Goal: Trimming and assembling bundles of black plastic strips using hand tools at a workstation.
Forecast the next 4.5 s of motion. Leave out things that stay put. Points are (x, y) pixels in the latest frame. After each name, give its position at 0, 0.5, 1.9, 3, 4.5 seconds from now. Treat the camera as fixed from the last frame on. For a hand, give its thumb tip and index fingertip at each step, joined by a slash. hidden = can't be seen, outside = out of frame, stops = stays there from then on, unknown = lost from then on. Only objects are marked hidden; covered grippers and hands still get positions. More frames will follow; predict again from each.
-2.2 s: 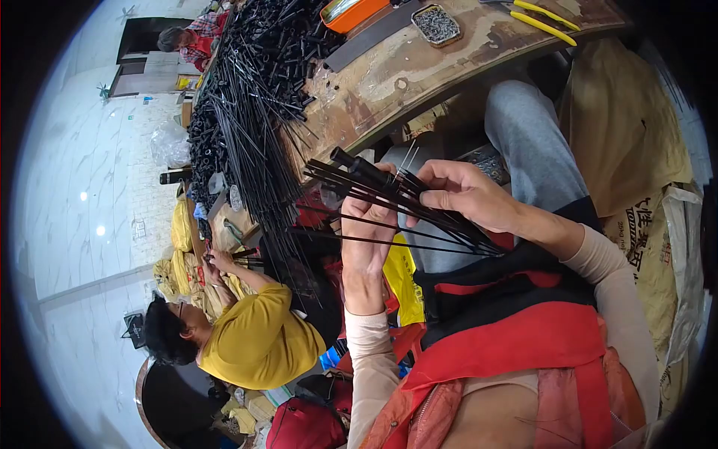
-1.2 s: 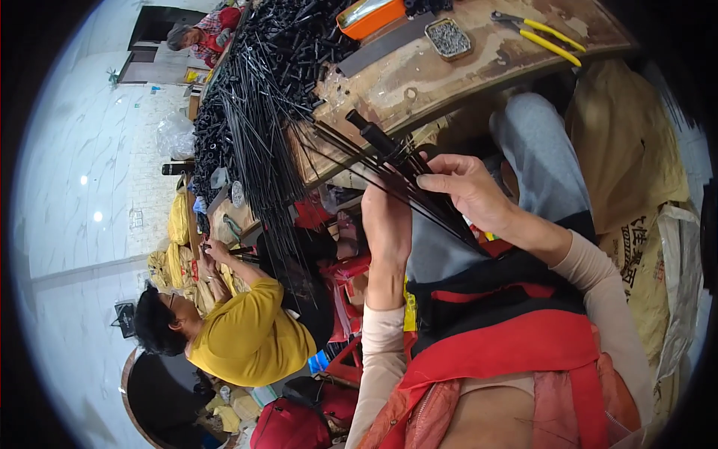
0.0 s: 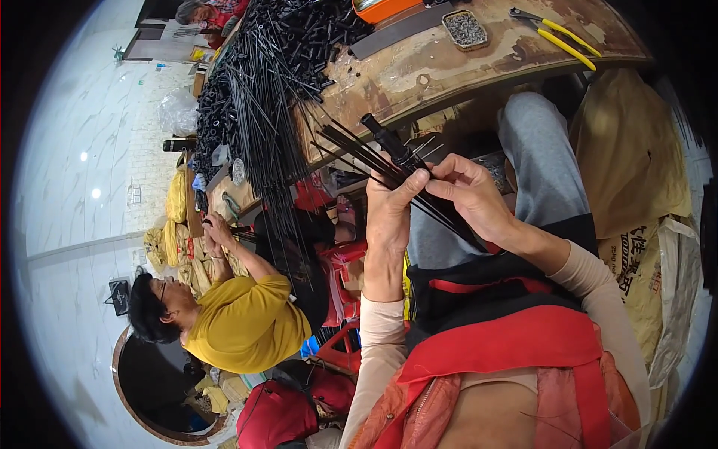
bundle of black umbrella ribs: (409, 182) (411, 182) (414, 191) (436, 164) (431, 192)
yellow-handled pliers: (556, 34) (556, 34) (556, 34) (547, 22) (499, 189)
left hand: (426, 174)/(414, 159) (429, 170)/(420, 156) (437, 180)/(433, 173) (470, 167)/(473, 181) (460, 196)/(472, 166)
right hand: (433, 187)/(437, 179) (433, 181)/(433, 173) (446, 190)/(421, 184) (564, 45)/(564, 20) (535, 188)/(491, 158)

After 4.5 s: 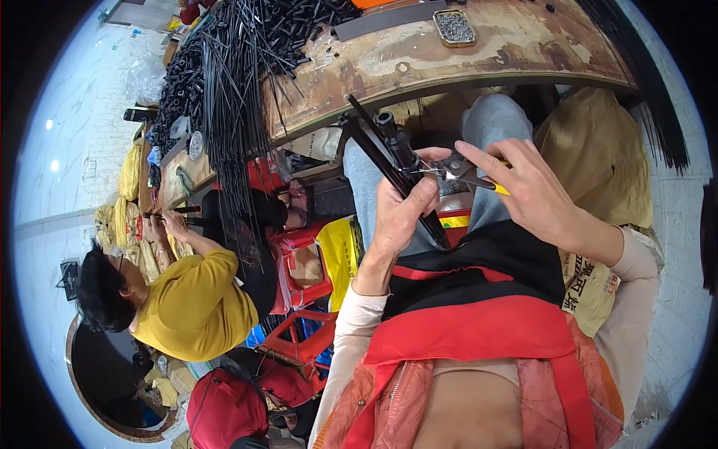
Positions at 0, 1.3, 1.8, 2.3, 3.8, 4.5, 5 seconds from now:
bundle of black umbrella ribs: (402, 174) (415, 182) (412, 175) (401, 166) (396, 168) (397, 172) (397, 182)
yellow-handled pliers: (477, 174) (489, 201) (494, 209) (475, 167) (465, 155) (462, 162) (479, 195)
left hand: (432, 180)/(444, 154) (447, 192)/(454, 159) (438, 191)/(453, 159) (434, 172)/(443, 144) (423, 167)/(424, 176) (425, 170)/(425, 181) (429, 190)/(424, 183)
right hand: (504, 183)/(466, 147) (489, 247)/(473, 218) (492, 241)/(494, 232) (498, 187)/(496, 149) (507, 163)/(462, 127) (498, 171)/(457, 133) (499, 246)/(485, 201)

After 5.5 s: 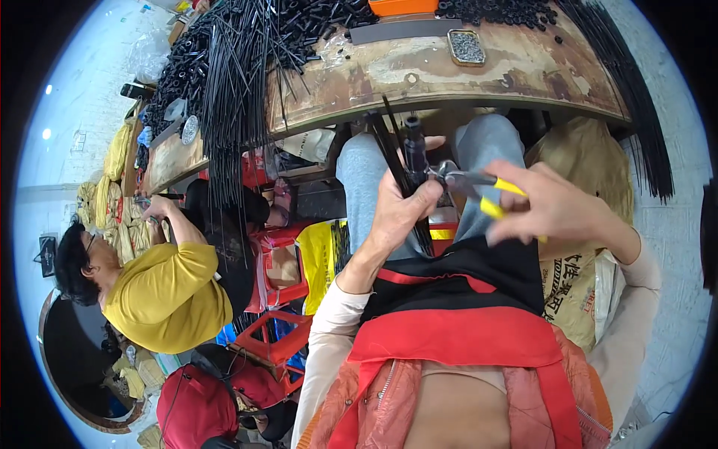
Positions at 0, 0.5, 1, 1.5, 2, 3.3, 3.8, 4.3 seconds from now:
bundle of black umbrella ribs: (409, 180) (408, 185) (410, 191) (410, 180) (395, 161) (400, 172) (429, 179) (424, 176)
yellow-handled pliers: (485, 191) (492, 216) (485, 228) (473, 200) (478, 116) (484, 107) (498, 176) (488, 183)
left hand: (440, 177)/(440, 151) (441, 202)/(453, 172) (441, 210)/(452, 183) (444, 191)/(442, 179) (425, 160)/(421, 131) (426, 171)/(427, 146) (421, 177)/(455, 157) (421, 173)/(452, 149)
right hand: (504, 236)/(484, 191) (505, 258)/(489, 239) (507, 265)/(488, 256) (480, 215)/(478, 216) (488, 130)/(486, 112) (456, 149)/(452, 145) (466, 179)/(464, 170) (464, 179)/(459, 168)

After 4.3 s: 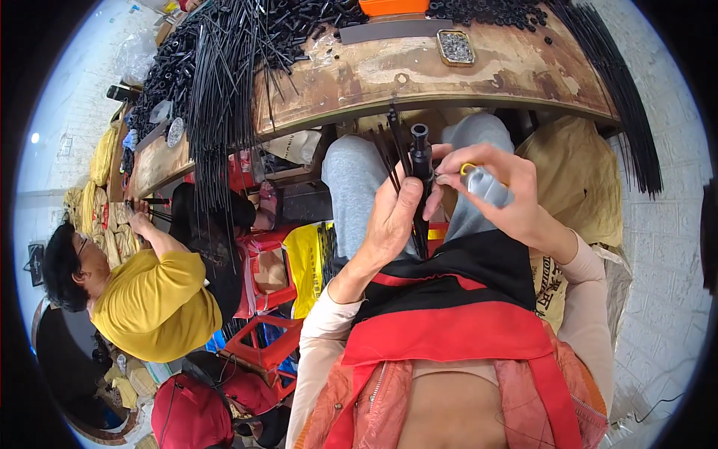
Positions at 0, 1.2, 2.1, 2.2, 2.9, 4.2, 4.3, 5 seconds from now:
bundle of black umbrella ribs: (416, 177) (416, 174) (320, 155) (303, 156) (520, 158) (443, 206) stops
yellow-handled pliers: (485, 185) (480, 198) (512, 108) (520, 96) (544, 79) stops
left hand: (414, 175)/(443, 150) (397, 168)/(440, 176) (308, 135)/(345, 121) (258, 139)/(301, 113) (359, 153)/(393, 142) (443, 191)/(440, 170) (443, 193)/(442, 177) (436, 182)/(440, 170)
right hand: (455, 180)/(451, 169) (484, 207)/(482, 220) (501, 125)/(509, 112) (513, 110)/(523, 98) (615, 168)/(625, 161) (453, 201)/(463, 182) (455, 203)/(463, 183) (456, 201)/(460, 177)

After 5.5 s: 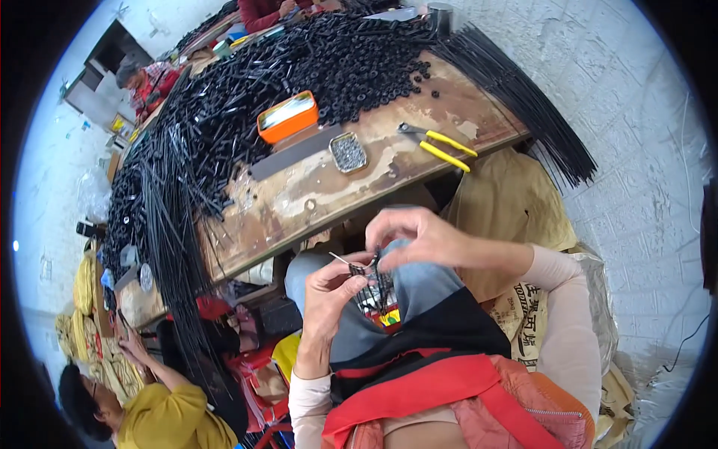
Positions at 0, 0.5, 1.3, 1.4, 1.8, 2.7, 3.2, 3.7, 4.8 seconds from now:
bundle of black umbrella ribs: (377, 292) (371, 269) (380, 300) (379, 301) (377, 303) (393, 300) (358, 299) (340, 294) (327, 275)
yellow-handled pliers: (438, 145) (438, 145) (438, 145) (438, 145) (438, 145) (438, 145) (438, 145) (438, 145) (423, 139)
small black plastic cap: hidden (419, 81) (389, 244) (387, 248) (385, 254) (399, 257) (333, 258) (289, 250) (299, 237)
left hand: (363, 280)/(362, 269) (367, 260)/(359, 259) (388, 275)/(387, 249) (387, 276)/(386, 251) (387, 273)/(384, 252) (386, 276)/(385, 268) (345, 275)/(325, 263) (315, 266)/(284, 243) (309, 242)/(313, 226)
right hand: (384, 260)/(374, 239) (422, 99)/(422, 87) (400, 239)/(392, 236) (399, 243)/(392, 239) (400, 255)/(392, 245) (411, 275)/(394, 255) (354, 267)/(336, 238) (338, 287)/(337, 283) (437, 149)/(441, 130)

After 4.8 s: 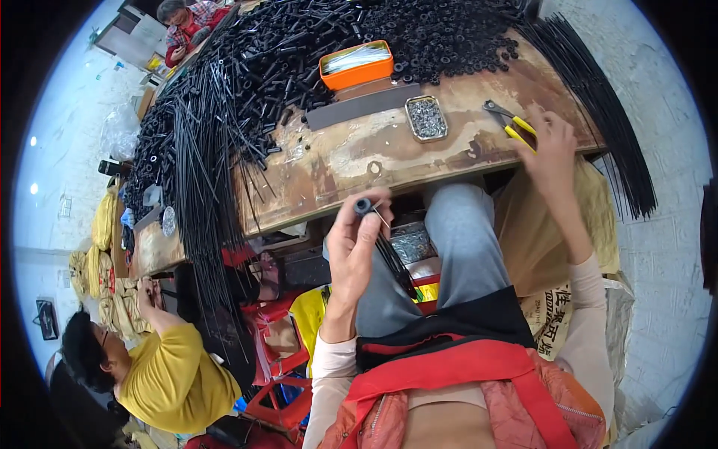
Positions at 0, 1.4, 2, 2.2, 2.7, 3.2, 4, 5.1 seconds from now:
bundle of black umbrella ribs: (389, 256) (393, 331) (401, 341) (403, 346) (399, 342) (390, 336) (399, 312) (404, 283)
yellow-handled pliers: (512, 125) (424, 340) (440, 368) (458, 372) (452, 358) (430, 353) (440, 316) (424, 69)
small black plastic cap: (363, 207) (376, 301) (385, 312) (388, 325) (387, 318) (369, 307) (384, 296) (398, 260)
left hand: (375, 214)/(380, 196) (405, 310)/(402, 265) (418, 333)/(419, 283) (417, 348)/(425, 297) (410, 340)/(421, 291) (399, 325)/(409, 288) (397, 302)/(399, 292) (413, 266)/(415, 234)
right hand: (521, 138)/(530, 119) (470, 269)/(426, 258) (475, 322)/(469, 295) (476, 364)/(467, 343) (469, 360)/(463, 326) (462, 327)/(452, 310) (450, 317)/(460, 315) (427, 88)/(430, 91)

